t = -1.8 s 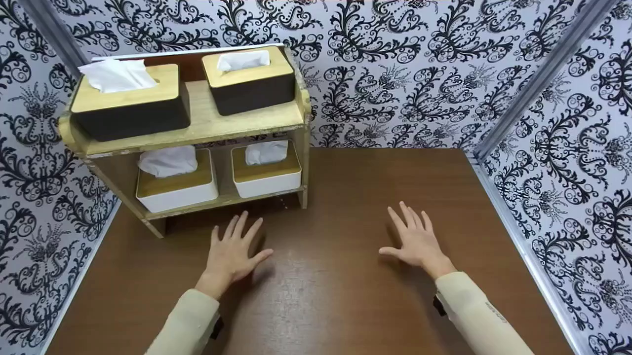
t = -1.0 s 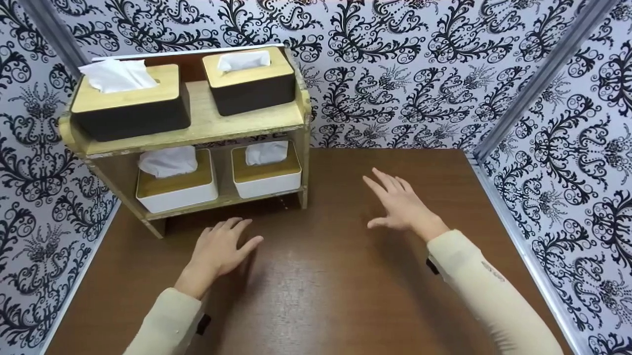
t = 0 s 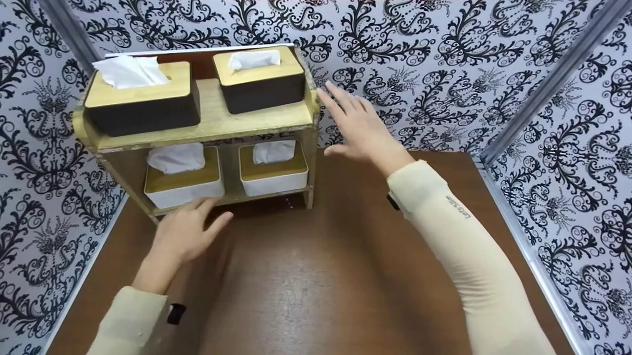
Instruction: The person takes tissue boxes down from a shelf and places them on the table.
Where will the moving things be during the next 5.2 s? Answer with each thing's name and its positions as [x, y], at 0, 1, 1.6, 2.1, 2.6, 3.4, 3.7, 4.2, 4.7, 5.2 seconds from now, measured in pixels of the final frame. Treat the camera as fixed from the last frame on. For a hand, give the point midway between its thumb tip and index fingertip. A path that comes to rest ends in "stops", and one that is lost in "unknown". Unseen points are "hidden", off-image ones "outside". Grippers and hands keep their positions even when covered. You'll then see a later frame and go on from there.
wooden two-tier shelf: [207, 138] [207, 138] [207, 138] [229, 140] [235, 140] [235, 140] [234, 140] [235, 140] [236, 141] [268, 133]
left hand: [227, 207] [212, 210] [199, 211] [209, 209] [179, 185] [126, 138] [126, 136] unknown
right hand: [322, 125] [312, 125] [315, 124] [331, 126] [335, 128] [331, 120] [331, 120] [330, 117] [333, 118] [360, 123]

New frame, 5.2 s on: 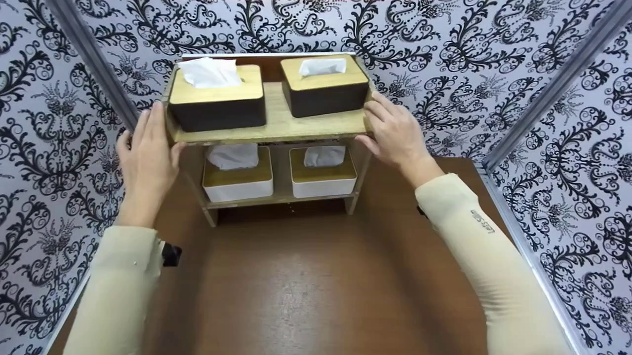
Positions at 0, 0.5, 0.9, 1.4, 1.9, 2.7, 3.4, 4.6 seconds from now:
wooden two-tier shelf: [271, 137] [302, 133] [320, 133] stops
left hand: [172, 123] [210, 111] [229, 108] unknown
right hand: [362, 128] [390, 128] [405, 127] [409, 125] [411, 125] [411, 125] [396, 95] [359, 62]

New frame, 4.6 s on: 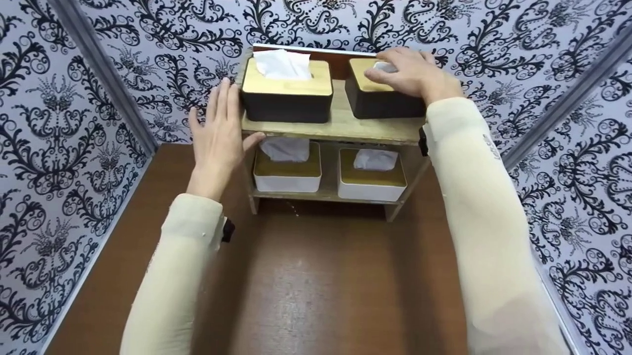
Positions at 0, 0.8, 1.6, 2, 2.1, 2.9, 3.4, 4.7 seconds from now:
black tissue box with wooden lid and short tissue: [389, 87] [390, 89] [389, 99] [389, 100] [389, 100] [391, 107] [393, 118] [386, 181]
right hand: [374, 64] [369, 72] [370, 92] unknown

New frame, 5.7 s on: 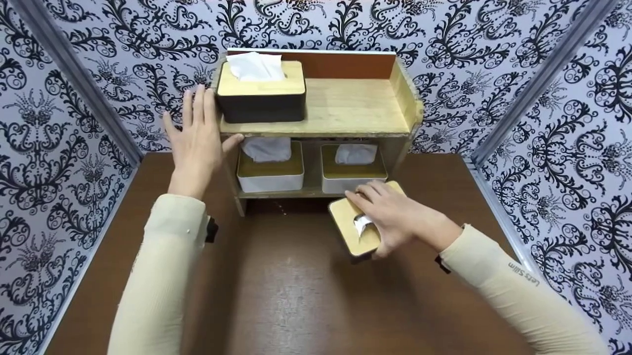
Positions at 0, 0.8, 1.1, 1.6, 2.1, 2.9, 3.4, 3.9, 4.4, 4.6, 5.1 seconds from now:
black tissue box with wooden lid and short tissue: [369, 221] [405, 231] [416, 234] [435, 239] stops
right hand: [362, 226] [398, 235] [409, 238] [425, 240] [429, 240] [428, 242] [413, 234] [393, 228] [372, 214] [364, 204] [341, 181]

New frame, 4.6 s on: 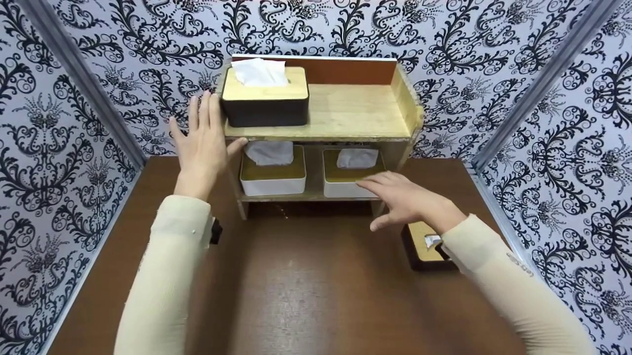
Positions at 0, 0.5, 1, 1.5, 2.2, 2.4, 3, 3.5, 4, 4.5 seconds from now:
black tissue box with wooden lid and large tissue: [265, 96] [265, 96] [265, 96] [265, 96] [265, 96] [265, 96] [265, 95] [266, 95] [271, 94] [288, 96]
right hand: [365, 208] [343, 184] [327, 158] [312, 116] [287, 90] [280, 89] [267, 87] [269, 99] [268, 94] [285, 96]

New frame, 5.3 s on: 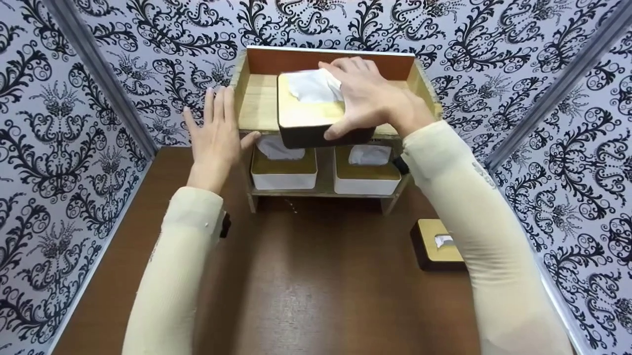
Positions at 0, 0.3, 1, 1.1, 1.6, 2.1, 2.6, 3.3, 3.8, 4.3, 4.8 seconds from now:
black tissue box with wooden lid and large tissue: [327, 106] [330, 117] [338, 149] [338, 154] [339, 176] [341, 200] [344, 225] [365, 243] [380, 248] stops
right hand: [324, 101] [326, 114] [335, 149] [336, 153] [339, 177] [342, 201] [345, 226] [366, 243] [378, 249] stops

